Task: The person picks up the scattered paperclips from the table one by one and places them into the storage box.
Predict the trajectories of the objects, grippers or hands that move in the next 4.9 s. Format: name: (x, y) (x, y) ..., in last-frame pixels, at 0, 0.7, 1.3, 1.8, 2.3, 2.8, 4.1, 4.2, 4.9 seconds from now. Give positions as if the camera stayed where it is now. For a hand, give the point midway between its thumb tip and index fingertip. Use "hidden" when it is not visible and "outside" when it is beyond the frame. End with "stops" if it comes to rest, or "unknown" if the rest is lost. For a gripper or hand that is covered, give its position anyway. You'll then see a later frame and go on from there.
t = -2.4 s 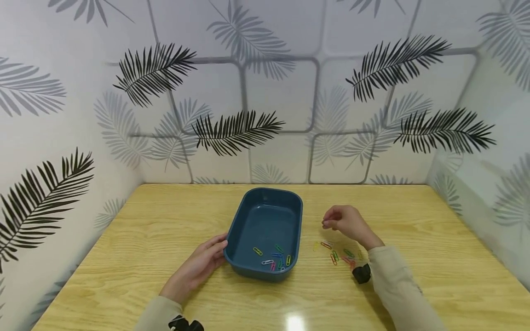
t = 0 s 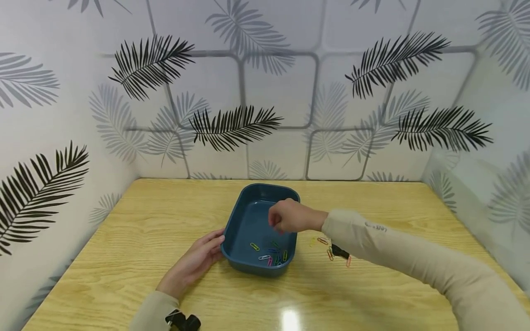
blue paperclip: (272, 229) (267, 245) stops
red paperclip: (322, 241) (322, 241) (322, 241) (322, 241) (322, 241) (322, 241) (322, 239) (322, 238) (319, 225)
right hand: (275, 223) (270, 220) (286, 205) (305, 204) (313, 213) (316, 230) (316, 230) (316, 230) (315, 219)

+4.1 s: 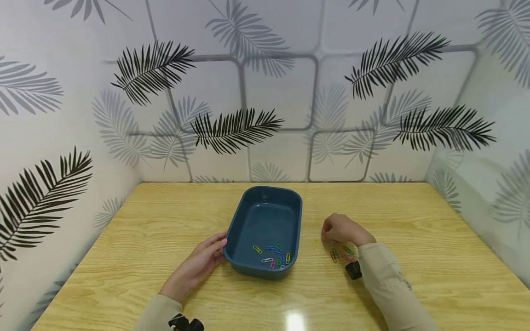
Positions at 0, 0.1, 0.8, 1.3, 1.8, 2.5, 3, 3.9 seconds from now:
red paperclip: (325, 241) (324, 240) (321, 226) (317, 223) (309, 223) (297, 234) (275, 224) (269, 225)
right hand: (319, 232) (318, 232) (318, 221) (314, 219) (308, 218) (296, 229) (276, 219) (269, 217)

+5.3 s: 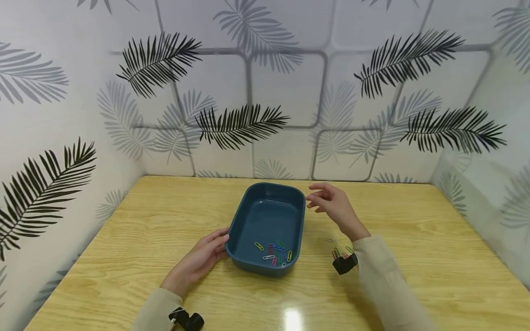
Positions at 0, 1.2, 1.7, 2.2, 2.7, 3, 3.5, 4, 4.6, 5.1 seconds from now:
yellow paperclip: (317, 243) (317, 243) (317, 243) (319, 241) (317, 234) (317, 235) (317, 232) (317, 224) (314, 215) (311, 213)
right hand: (306, 190) (314, 220) (314, 236) (316, 238) (318, 228) (317, 230) (316, 227) (316, 219) (312, 211) (309, 209)

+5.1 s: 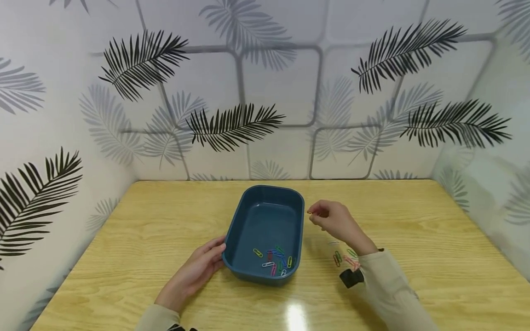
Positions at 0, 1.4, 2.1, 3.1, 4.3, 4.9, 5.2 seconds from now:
yellow paperclip: (310, 215) (288, 231) (284, 228) (266, 269) stops
yellow paperclip: hidden hidden hidden (363, 255) (362, 251) (349, 238) (338, 232)
right hand: (308, 211) (286, 226) (283, 222) (330, 229) (356, 244) (345, 235) (332, 229)

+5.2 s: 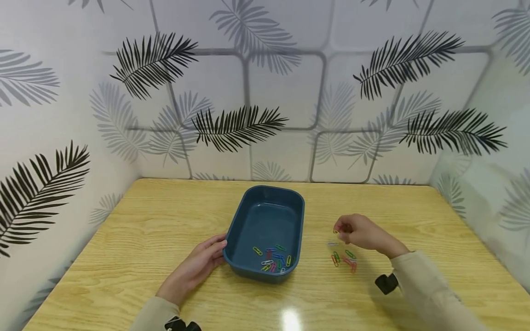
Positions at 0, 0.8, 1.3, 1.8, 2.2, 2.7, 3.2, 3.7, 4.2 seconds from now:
yellow paperclip: (337, 233) (320, 240) (297, 230) (284, 223) (284, 217) (267, 245) stops
right hand: (332, 229) (316, 235) (296, 224) (282, 216) (282, 212) (281, 211) (301, 211) (331, 234) (342, 249)

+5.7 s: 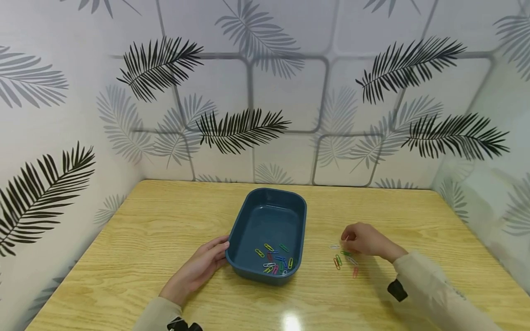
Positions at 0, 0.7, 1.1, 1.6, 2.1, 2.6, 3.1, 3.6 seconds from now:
pink paperclip: (343, 243) (337, 236) (330, 235) (316, 234) (299, 238) (282, 234) (278, 231) (266, 257)
right hand: (338, 238) (332, 231) (326, 230) (312, 228) (298, 232) (283, 230) (277, 226) (282, 224)

